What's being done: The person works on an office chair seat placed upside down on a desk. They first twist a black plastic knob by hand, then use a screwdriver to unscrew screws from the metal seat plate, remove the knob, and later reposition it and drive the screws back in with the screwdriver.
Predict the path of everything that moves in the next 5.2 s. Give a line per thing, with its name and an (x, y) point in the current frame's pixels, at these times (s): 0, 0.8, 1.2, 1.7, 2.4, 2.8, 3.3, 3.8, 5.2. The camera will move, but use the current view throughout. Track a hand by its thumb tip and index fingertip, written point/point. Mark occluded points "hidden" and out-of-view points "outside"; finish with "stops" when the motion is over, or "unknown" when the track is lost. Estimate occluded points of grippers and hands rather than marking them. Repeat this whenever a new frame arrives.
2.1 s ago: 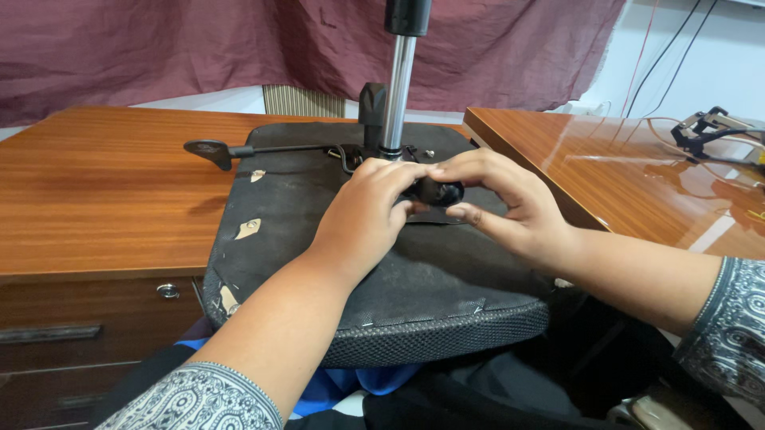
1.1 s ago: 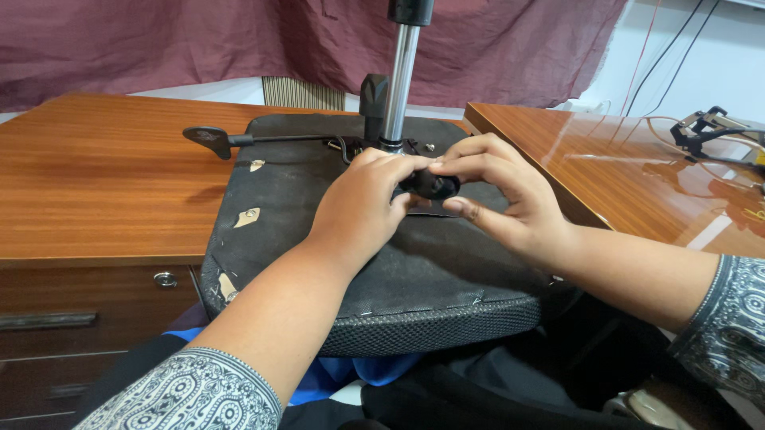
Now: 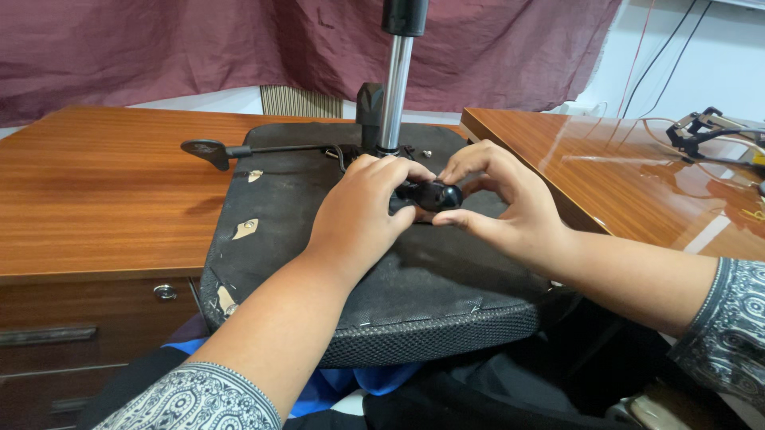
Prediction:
right hand: (440, 223)/(446, 175) (445, 217)/(438, 194) (449, 209)/(450, 166) (444, 221)/(448, 175) (450, 225)/(437, 182) (450, 223)/(433, 184) (445, 225)/(444, 184) (445, 228)/(447, 181) (445, 230)/(449, 193)

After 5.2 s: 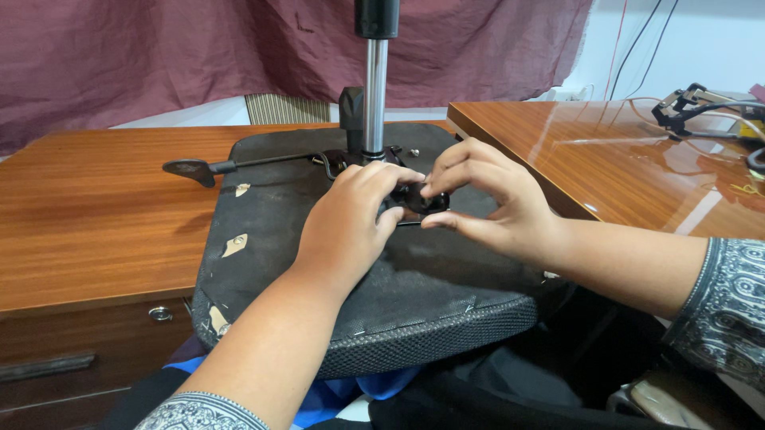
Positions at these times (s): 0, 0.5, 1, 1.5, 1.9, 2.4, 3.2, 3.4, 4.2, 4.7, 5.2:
left hand: (403, 215)/(417, 177) (394, 214)/(411, 175) (401, 214)/(419, 171) (405, 209)/(409, 164) (403, 217)/(413, 182) (401, 213)/(413, 169) (401, 216)/(408, 180) (401, 213)/(414, 170) (402, 222)/(408, 179) stops
right hand: (432, 231)/(432, 194) (436, 221)/(426, 201) (433, 224)/(429, 204) (439, 210)/(430, 192) (434, 226)/(435, 179) (440, 217)/(420, 181) (431, 231)/(421, 181) (435, 213)/(422, 177) (434, 225)/(412, 198) (440, 220)/(423, 188) (436, 221)/(419, 182)

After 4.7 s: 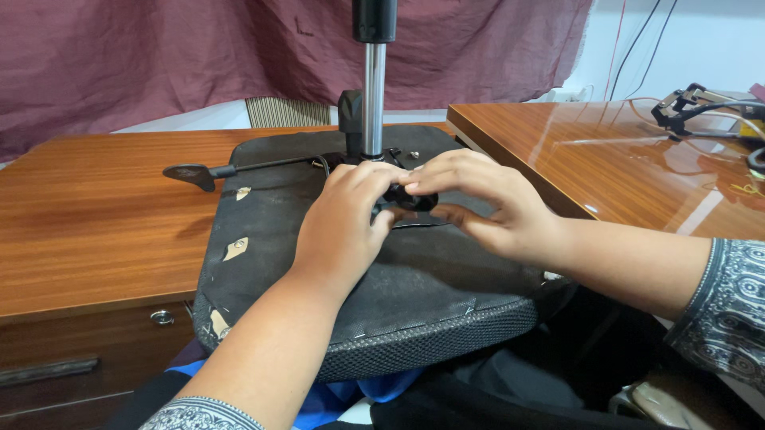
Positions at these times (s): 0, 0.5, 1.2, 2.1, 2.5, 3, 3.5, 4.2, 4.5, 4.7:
right hand: (439, 221)/(421, 189) (434, 222)/(417, 183) (425, 225)/(427, 183) (431, 231)/(427, 185) (436, 217)/(431, 177) (429, 230)/(416, 182) (426, 230)/(423, 183) (431, 229)/(413, 190) (429, 226)/(428, 183) (433, 225)/(415, 189)

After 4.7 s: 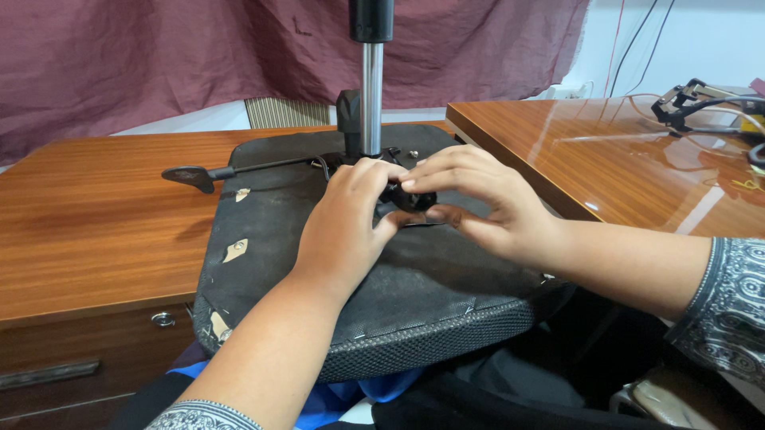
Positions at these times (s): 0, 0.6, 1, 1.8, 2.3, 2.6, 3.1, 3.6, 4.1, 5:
black-handled screwdriver: (406, 198) (407, 202) (412, 197) (411, 204) (410, 210) (411, 204) (418, 204) (420, 213) (415, 201) (414, 208)
left hand: (404, 217)/(404, 174) (399, 218)/(408, 180) (405, 218)/(410, 183) (403, 222)/(412, 178) (405, 225)/(410, 186) (399, 224)/(418, 185) (411, 224)/(418, 187) (411, 227)/(417, 193) (415, 220)/(413, 187) (417, 225)/(407, 193)
right hand: (433, 224)/(414, 189) (433, 227)/(423, 190) (432, 229)/(433, 181) (441, 226)/(424, 192) (434, 237)/(418, 199) (434, 237)/(430, 196) (440, 234)/(441, 190) (440, 245)/(440, 197) (443, 226)/(446, 183) (447, 235)/(435, 196)

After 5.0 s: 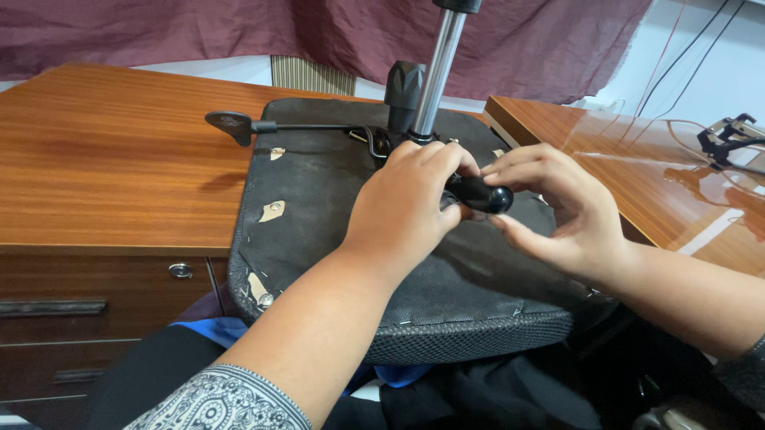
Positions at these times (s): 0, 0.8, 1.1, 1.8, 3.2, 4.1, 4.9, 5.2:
black-handled screwdriver: (470, 192) (479, 193) (484, 160) (428, 105) (418, 101) (408, 100) stops
left hand: (468, 211)/(468, 175) (439, 175)/(435, 156) (375, 182)/(388, 162) (396, 201)/(395, 188) (397, 210)/(391, 201) (398, 211)/(386, 203) stops
right hand: (499, 226)/(497, 184) (481, 226)/(476, 177) (497, 178)/(501, 131) (435, 55)/(439, 17) (418, 12)/(427, 4) (417, 22)/outside (410, 34)/outside (403, 50)/(424, 4)

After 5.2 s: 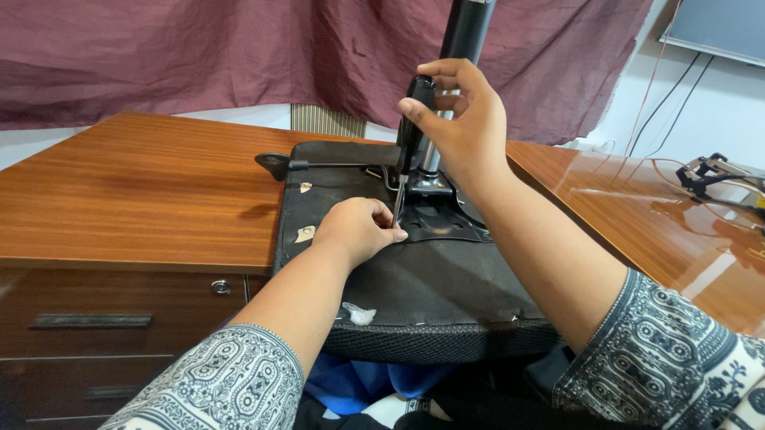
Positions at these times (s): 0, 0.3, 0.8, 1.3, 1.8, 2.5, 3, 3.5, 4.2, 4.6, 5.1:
black-handled screwdriver: (409, 145) (412, 147) (412, 146) (417, 147) (411, 150) (412, 141) (413, 144) (411, 141) (384, 196) (367, 203) (374, 189)
left hand: (404, 236)/(391, 232) (401, 202)/(403, 192) (397, 205)/(399, 198) (385, 210)/(389, 201) (387, 149)/(405, 145) (412, 158)/(405, 143) (420, 154)/(418, 149) (416, 163)/(402, 153) (378, 212)/(358, 213) (360, 215)/(337, 211) (386, 238)/(381, 226)
right hand: (407, 107)/(424, 74) (411, 96)/(422, 74) (430, 82)/(427, 67) (431, 92)/(436, 68) (423, 97)/(419, 66) (418, 101)/(424, 64) (417, 100)/(423, 65) (410, 113)/(429, 54) (404, 234)/(395, 224) stops

